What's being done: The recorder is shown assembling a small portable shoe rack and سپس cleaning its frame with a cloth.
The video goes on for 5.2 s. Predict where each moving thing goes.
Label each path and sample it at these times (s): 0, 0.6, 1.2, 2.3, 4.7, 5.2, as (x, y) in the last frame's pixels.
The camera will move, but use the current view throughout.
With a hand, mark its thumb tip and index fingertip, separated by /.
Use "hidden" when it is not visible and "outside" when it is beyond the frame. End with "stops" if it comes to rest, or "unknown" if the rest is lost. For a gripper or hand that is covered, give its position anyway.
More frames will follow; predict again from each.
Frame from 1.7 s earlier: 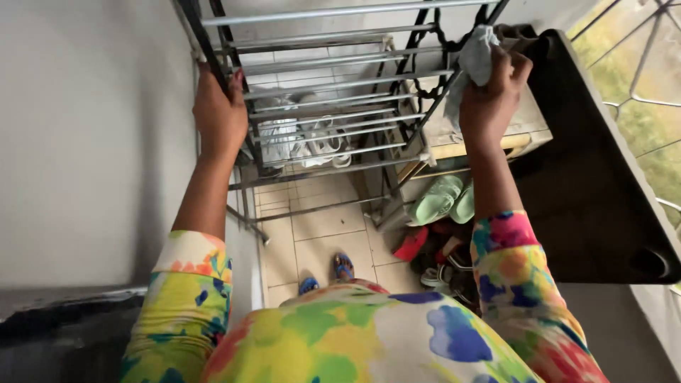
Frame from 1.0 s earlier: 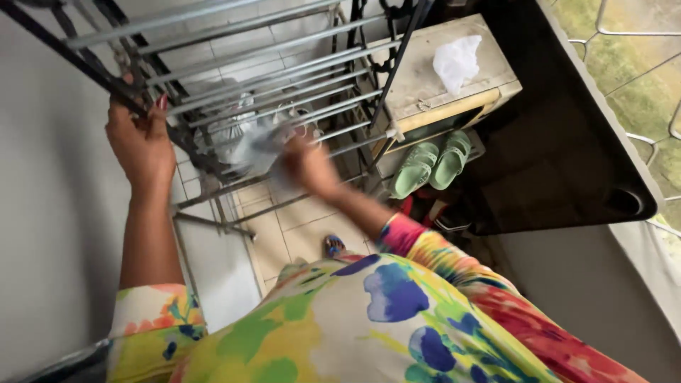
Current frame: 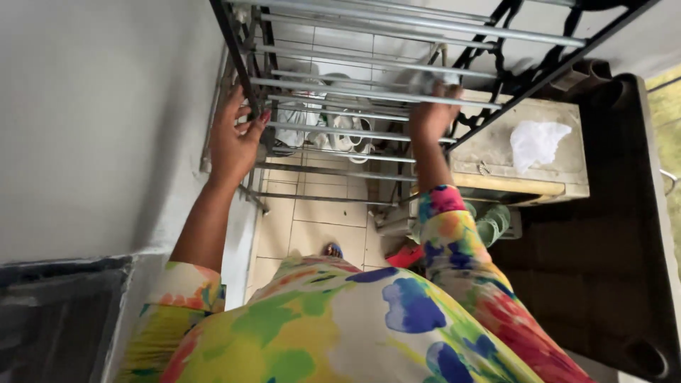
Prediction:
light blue-grey cleaning cloth: (434, 83) (379, 57) (306, 162) outside outside (261, 128)
left hand: (265, 118)/(242, 83) (262, 121)/(238, 82) (290, 134)/(273, 109) outside outside (263, 142)/(261, 112)
right hand: (427, 101)/(436, 81) (385, 66)/(381, 55) (315, 167)/(302, 149) (394, 238)/(387, 226) unknown

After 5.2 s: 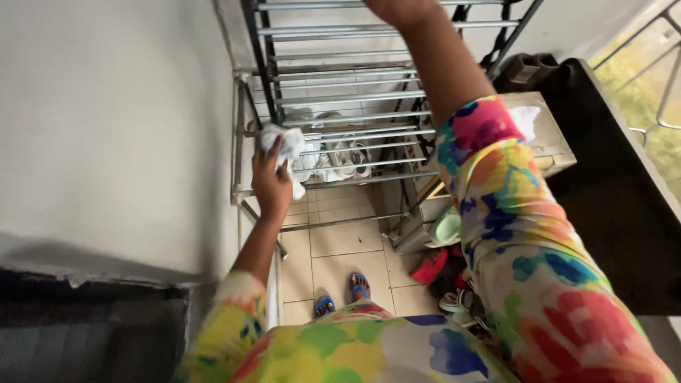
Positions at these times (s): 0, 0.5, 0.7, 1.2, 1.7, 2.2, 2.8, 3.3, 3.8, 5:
light blue-grey cleaning cloth: (283, 151) (290, 139) (324, 113) (459, 115) (530, 42) (444, 156) (428, 138) (357, 115) (415, 117) hidden
left hand: (285, 164)/(282, 137) (295, 149)/(280, 120) (314, 127)/(307, 97) (381, 77)/(380, 44) (371, 68)/(370, 22) (370, 71)/(369, 27) (319, 142)/(310, 128) (307, 160)/(302, 152) (305, 156)/(300, 148) unknown

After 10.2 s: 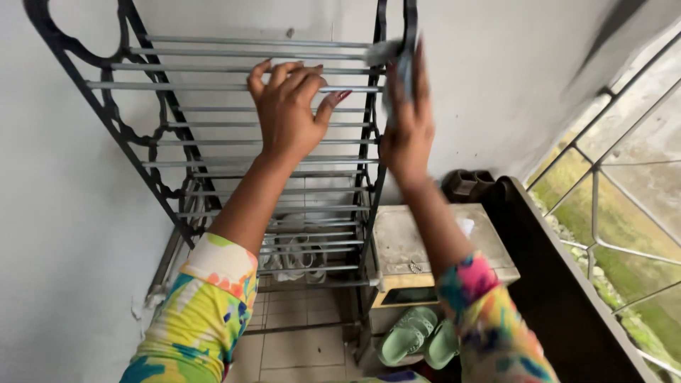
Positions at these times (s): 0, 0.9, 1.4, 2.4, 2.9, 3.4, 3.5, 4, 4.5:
light blue-grey cleaning cloth: (392, 66) hidden hidden (245, 104) (336, 158) (404, 199) (416, 206) (383, 235) (352, 222)
right hand: (405, 107)/(391, 63) (312, 63)/(318, 55) (312, 101)/(327, 94) (305, 105)/(321, 108) unknown

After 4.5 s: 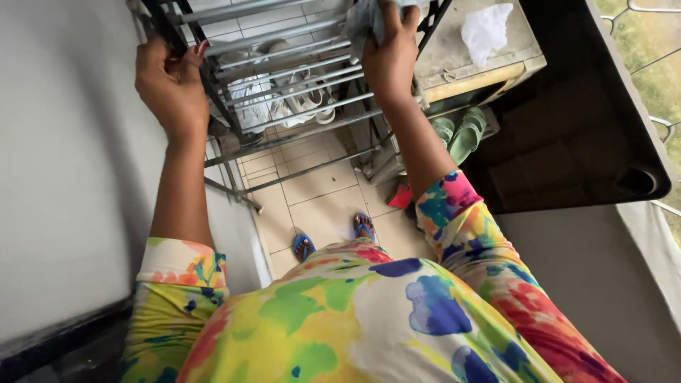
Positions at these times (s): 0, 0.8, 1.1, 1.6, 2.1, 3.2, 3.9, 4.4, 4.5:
light blue-grey cleaning cloth: (370, 21) (226, 10) outside outside outside hidden outside outside outside
left hand: (192, 50)/(178, 47) (188, 56)/(162, 25) (184, 54)/(154, 21) (187, 57)/(166, 41) (188, 50)/(163, 36) (182, 50)/(165, 38) stops
right hand: (371, 40)/outside (271, 49)/(239, 16) (356, 30)/(335, 1) (367, 10)/outside outside unknown

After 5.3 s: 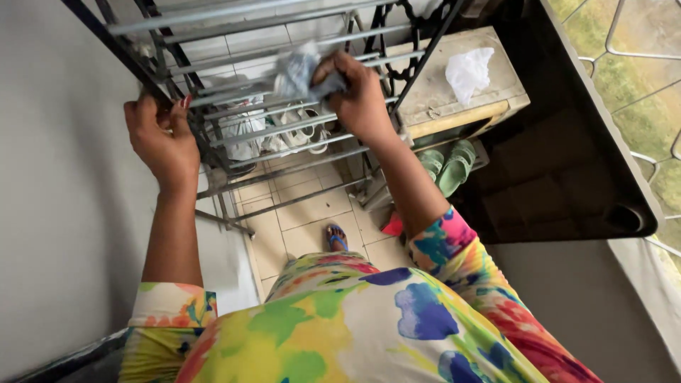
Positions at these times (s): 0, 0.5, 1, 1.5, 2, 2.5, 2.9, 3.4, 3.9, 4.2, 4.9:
light blue-grey cleaning cloth: (306, 74) (320, 177) (325, 167) (369, 190) (396, 185) (428, 104) (420, 100) (411, 136) (396, 145) (387, 133) (386, 195)
left hand: (181, 106)/(168, 97) (304, 182)/(287, 161) (335, 173)/(318, 156) (364, 186)/(354, 172) (373, 176)/(369, 156) (364, 127)/(363, 96) (360, 135)/(360, 114) (357, 134)/(364, 122) (351, 135)/(354, 122) (344, 150)/(350, 132) (382, 194)/(374, 194)
right hand: (337, 100)/(325, 83) (331, 177)/(341, 160) (358, 188)/(352, 182) (376, 214)/(382, 179) (402, 194)/(407, 175) (425, 129)/(439, 97) (415, 122)/(428, 100) (419, 145)/(428, 136) (401, 158)/(409, 148) (380, 150)/(389, 133) (388, 209)/(402, 180)

